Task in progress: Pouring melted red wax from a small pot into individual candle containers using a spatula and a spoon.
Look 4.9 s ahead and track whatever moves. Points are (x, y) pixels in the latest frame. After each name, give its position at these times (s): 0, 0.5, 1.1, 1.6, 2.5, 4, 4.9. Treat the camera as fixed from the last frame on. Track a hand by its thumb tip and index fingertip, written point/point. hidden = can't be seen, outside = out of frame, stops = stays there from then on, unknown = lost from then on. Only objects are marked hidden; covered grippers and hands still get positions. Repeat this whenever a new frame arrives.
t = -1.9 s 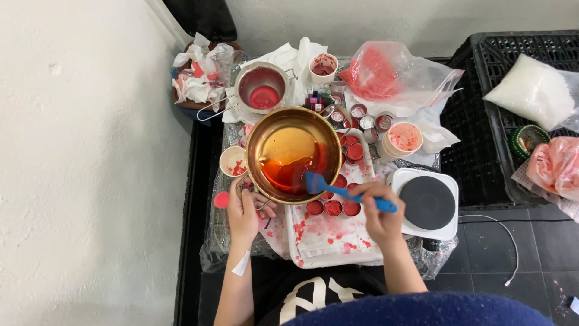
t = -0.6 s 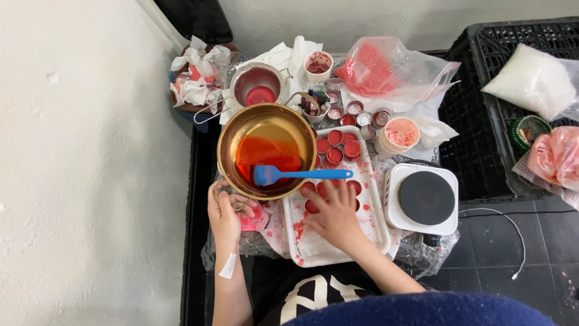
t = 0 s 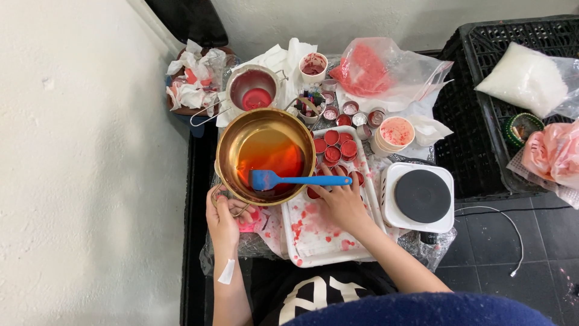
gold metal pot: (266, 157) (290, 177) (342, 197) (301, 212) (328, 209) (332, 205) (336, 206)
blue silicone spatula: (299, 180) (317, 203) (393, 209) (341, 214) (365, 231) (373, 226) (371, 236)
left hand: (220, 194)/(230, 184) (240, 210)/(248, 197) (281, 210)/(293, 205) (249, 237)/(258, 226) (273, 220)/(278, 214) (272, 206)/(280, 211) (279, 202)/(283, 204)
right hand: (322, 199)/(310, 180) (344, 220)/(344, 200) (422, 224)/(418, 217) (367, 216)/(366, 205) (392, 235)/(387, 229) (394, 221)/(387, 227) (389, 230)/(384, 239)

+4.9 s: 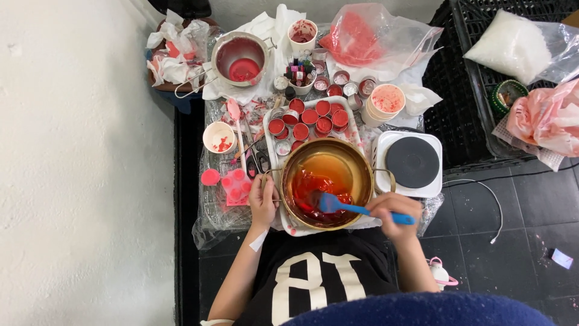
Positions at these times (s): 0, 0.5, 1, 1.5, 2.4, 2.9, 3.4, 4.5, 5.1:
gold metal pot: (327, 184) (325, 183) (325, 177) (328, 177) (308, 161) stops
blue silicone spatula: (362, 210) (388, 197) (371, 192) (363, 200) (362, 185) (346, 182) (364, 185) (350, 194) (357, 188)
left hand: (269, 181)/(274, 183) (266, 179)/(271, 166) (271, 179)/(274, 169) (271, 180)/(277, 171) (253, 185)/(256, 173) (255, 188)/(258, 176) (258, 189)/(261, 177) (253, 190)/(256, 178) (251, 188)/(257, 178)
right hand: (379, 204)/(374, 214) (409, 193)/(405, 197) (380, 194)/(381, 196) (372, 202)/(370, 203) (384, 179)/(376, 189) (356, 188)/(357, 189) (388, 176)/(378, 189) (364, 192)/(359, 200) (388, 180)/(371, 194)

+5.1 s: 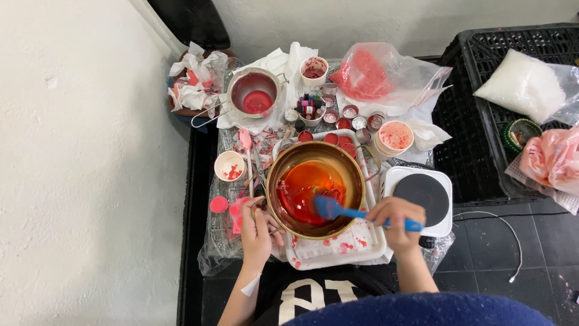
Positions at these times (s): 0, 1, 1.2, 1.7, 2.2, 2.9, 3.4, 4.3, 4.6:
gold metal pot: (315, 189) (311, 187) (310, 185) (298, 182) (297, 181) (295, 180) (289, 171) (280, 162) (278, 157)
blue silicone spatula: (364, 216) (354, 212) (349, 199) (348, 208) (321, 209) (327, 213) (366, 189) (361, 193) (371, 194)
left hand: (260, 210)/(266, 201) (258, 209)/(263, 198) (257, 208)/(262, 198) (248, 207)/(252, 198) (247, 206)/(248, 195) (247, 205)/(247, 194) (240, 201)/(241, 190) (236, 193)/(234, 182) (235, 191)/(234, 179)
right hand: (394, 210)/(377, 222) (378, 202)/(366, 215) (367, 200)/(360, 208) (367, 201)/(360, 213) (334, 221)/(333, 218) (340, 218)/(340, 218) (387, 195)/(381, 200) (397, 195)/(386, 199) (406, 198)/(394, 202)

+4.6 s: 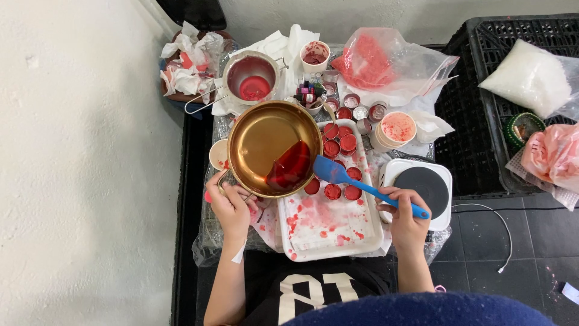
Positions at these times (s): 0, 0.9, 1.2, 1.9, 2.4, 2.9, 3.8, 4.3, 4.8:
blue silicone spatula: (368, 188) (368, 201) (346, 179) (354, 186) (365, 198) (363, 194) (346, 181) (366, 193) (366, 200)
right hand: (404, 194)/(392, 197) (397, 211)/(389, 209) (370, 188)/(366, 182) (395, 186)/(388, 180) (398, 204)/(392, 192) (391, 208)/(388, 197) (384, 180)/(380, 176) (396, 199)/(398, 191) (392, 214)/(396, 203)

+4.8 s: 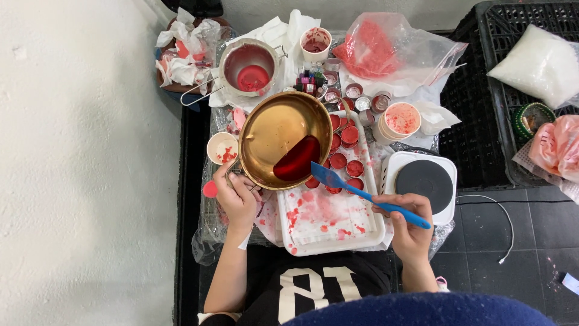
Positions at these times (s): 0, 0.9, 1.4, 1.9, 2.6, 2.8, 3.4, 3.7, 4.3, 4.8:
blue silicone spatula: (367, 196) (352, 171) (372, 183) (366, 191) (373, 178) (379, 186) (362, 194) (355, 199) (378, 201) (379, 177)
right hand: (393, 210)/(398, 199) (391, 171)/(383, 168) (412, 190)/(405, 182) (399, 202)/(394, 193) (420, 187)/(406, 185) (430, 196)/(415, 194) (389, 205)/(381, 199) (375, 210)/(370, 204) (427, 209)/(412, 203) (415, 205)/(412, 195)

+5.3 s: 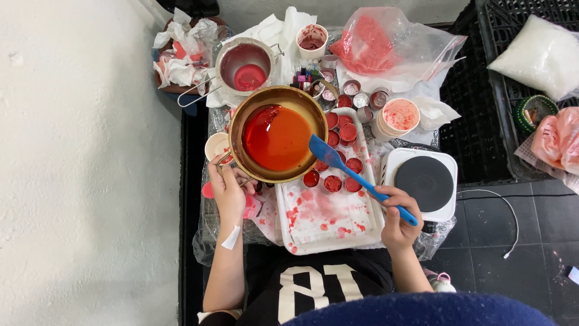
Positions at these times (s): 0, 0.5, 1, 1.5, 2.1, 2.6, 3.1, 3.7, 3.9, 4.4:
gold metal pot: (279, 134) (283, 135) (283, 135) (288, 138) (292, 146) (288, 150) (277, 157) (259, 167) (263, 169) (283, 192)
blue silicone spatula: (360, 179) (346, 185) (361, 175) (351, 171) (355, 173) (348, 185) (340, 192) (324, 189) (328, 190) (336, 202)
left hand: (226, 165)/(228, 155) (232, 165)/(235, 155) (231, 166)/(235, 157) (235, 168)/(238, 159) (238, 175)/(240, 164) (231, 180)/(236, 169) (223, 190)/(226, 178) (211, 203)/(214, 191) (212, 205)/(215, 194) (234, 223)/(237, 212)
right hand: (393, 207)/(387, 200) (374, 210)/(372, 205) (391, 203)/(388, 194) (374, 191)/(373, 187) (379, 186)/(382, 183) (372, 198)/(375, 195) (362, 203)/(363, 201) (344, 211)/(342, 206) (348, 210)/(347, 205) (363, 210)/(358, 207)

